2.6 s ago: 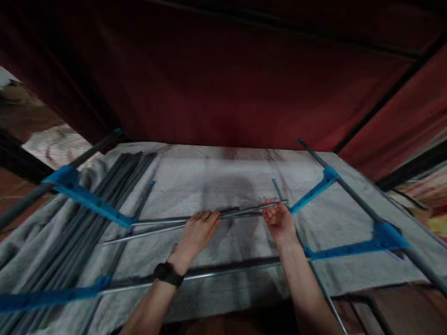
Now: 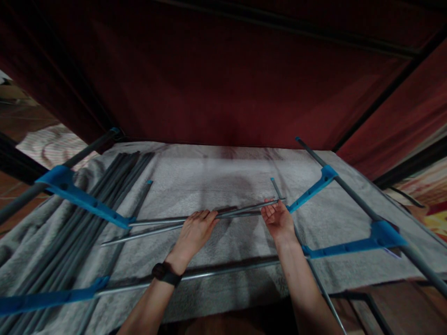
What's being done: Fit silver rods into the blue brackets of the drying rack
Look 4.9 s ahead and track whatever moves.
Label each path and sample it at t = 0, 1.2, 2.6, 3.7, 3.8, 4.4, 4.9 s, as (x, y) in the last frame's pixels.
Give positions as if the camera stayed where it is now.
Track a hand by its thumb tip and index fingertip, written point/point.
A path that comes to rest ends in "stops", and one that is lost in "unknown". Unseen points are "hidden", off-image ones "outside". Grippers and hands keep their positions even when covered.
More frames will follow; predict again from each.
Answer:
silver metal rod: (205, 219) (204, 219) (205, 219) (210, 214) (211, 215) (218, 213) (219, 213)
right hand: (278, 202)/(275, 202) (276, 203)/(275, 202) (278, 206)/(275, 204) (280, 204)/(278, 205) (281, 204)/(280, 204) (287, 204)/(285, 204) (289, 203)/(287, 203)

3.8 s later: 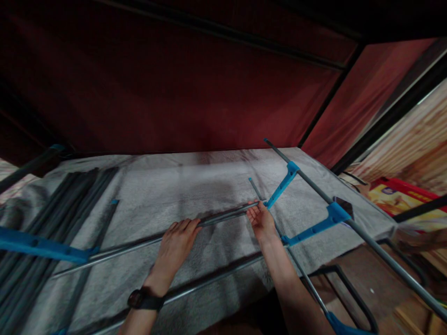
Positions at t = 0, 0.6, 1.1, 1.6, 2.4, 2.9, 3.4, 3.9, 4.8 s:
silver metal rod: (191, 226) (198, 223) (199, 223) (199, 222) (193, 225) (192, 226) (192, 225) (195, 224) (201, 216)
left hand: (198, 229)/(199, 223) (197, 229)/(199, 221) (198, 228)/(199, 222) (199, 228)/(200, 221) (199, 229)/(203, 221) (199, 229)/(203, 222) (199, 230)/(202, 221) (194, 230)/(194, 219) (35, 241)/(45, 255)
right hand: (259, 203)/(258, 203) (264, 201)/(263, 202) (266, 200)/(264, 201) (275, 206)/(276, 205) (268, 206)/(276, 202) unknown

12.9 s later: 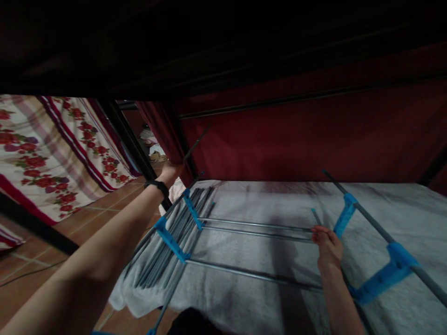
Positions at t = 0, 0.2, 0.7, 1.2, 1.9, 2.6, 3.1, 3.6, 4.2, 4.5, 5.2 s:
silver metal rod: hidden (214, 161) (248, 223) (248, 231) (244, 233) (238, 219) (242, 227) (222, 215) (237, 213) (248, 220) (252, 232)
right hand: (318, 230)/(318, 229) (318, 229)/(317, 229) (302, 227)/(301, 224) (304, 231)/(302, 226) (298, 238)/(298, 237) (307, 242)/(306, 240) (290, 241)/(291, 237) (271, 240)/(268, 242) (285, 238)/(283, 235) (286, 235)/(284, 233) (296, 229)/(295, 228)

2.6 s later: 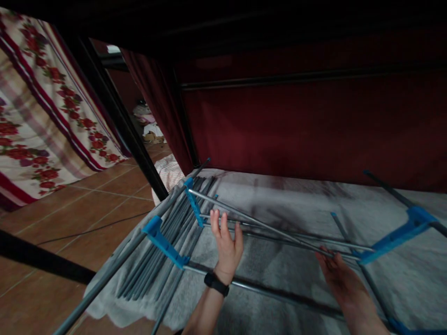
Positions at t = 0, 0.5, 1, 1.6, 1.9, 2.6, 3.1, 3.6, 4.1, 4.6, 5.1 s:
silver metal rod: (250, 221) (255, 231) (239, 219) (262, 220) (270, 226) (268, 239) (270, 241) (271, 242) (271, 244) (270, 245) (270, 248)
left hand: (237, 228)/(226, 214) (262, 234)/(266, 227) (242, 223)/(243, 210) (256, 228)/(260, 215) (263, 233)/(266, 224) (264, 242)/(265, 235) (258, 242)/(259, 238) (259, 242)/(258, 241) (257, 245)/(257, 244) (257, 245)/(256, 246) (259, 250)/(259, 247)
right hand: (332, 254)/(333, 252) (314, 252)/(315, 247) (293, 251)/(289, 253) (308, 248)/(306, 244) (311, 246)/(309, 243) (329, 241)/(325, 239) (354, 248)/(356, 255) (352, 250)/(355, 257) (349, 250)/(354, 253) (366, 257)/(359, 254) (374, 263)/(364, 258)

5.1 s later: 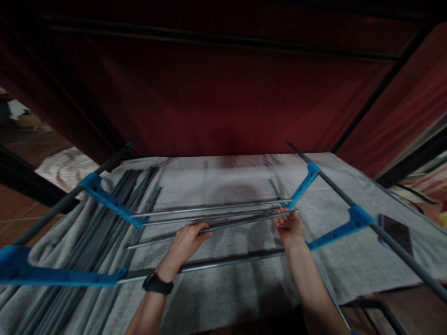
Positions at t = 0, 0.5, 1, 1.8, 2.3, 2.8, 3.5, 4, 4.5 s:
silver metal rod: (220, 227) (225, 232) (225, 232) (227, 229) (227, 229) (230, 226) (232, 228) (231, 227) (222, 227)
left hand: (209, 233)/(209, 230) (215, 237)/(210, 241) (218, 237)/(210, 239) (214, 234)/(201, 236) (215, 234)/(201, 237) (215, 232)/(206, 233) (216, 234)/(217, 232) stops
right hand: (293, 211)/(287, 210) (299, 218)/(296, 217) (297, 215)/(296, 218) (301, 222)/(299, 218) (302, 218)/(302, 218) (284, 215)/(289, 215) (284, 214)/(287, 213) (281, 210)/(285, 212) (275, 210)/(279, 211)

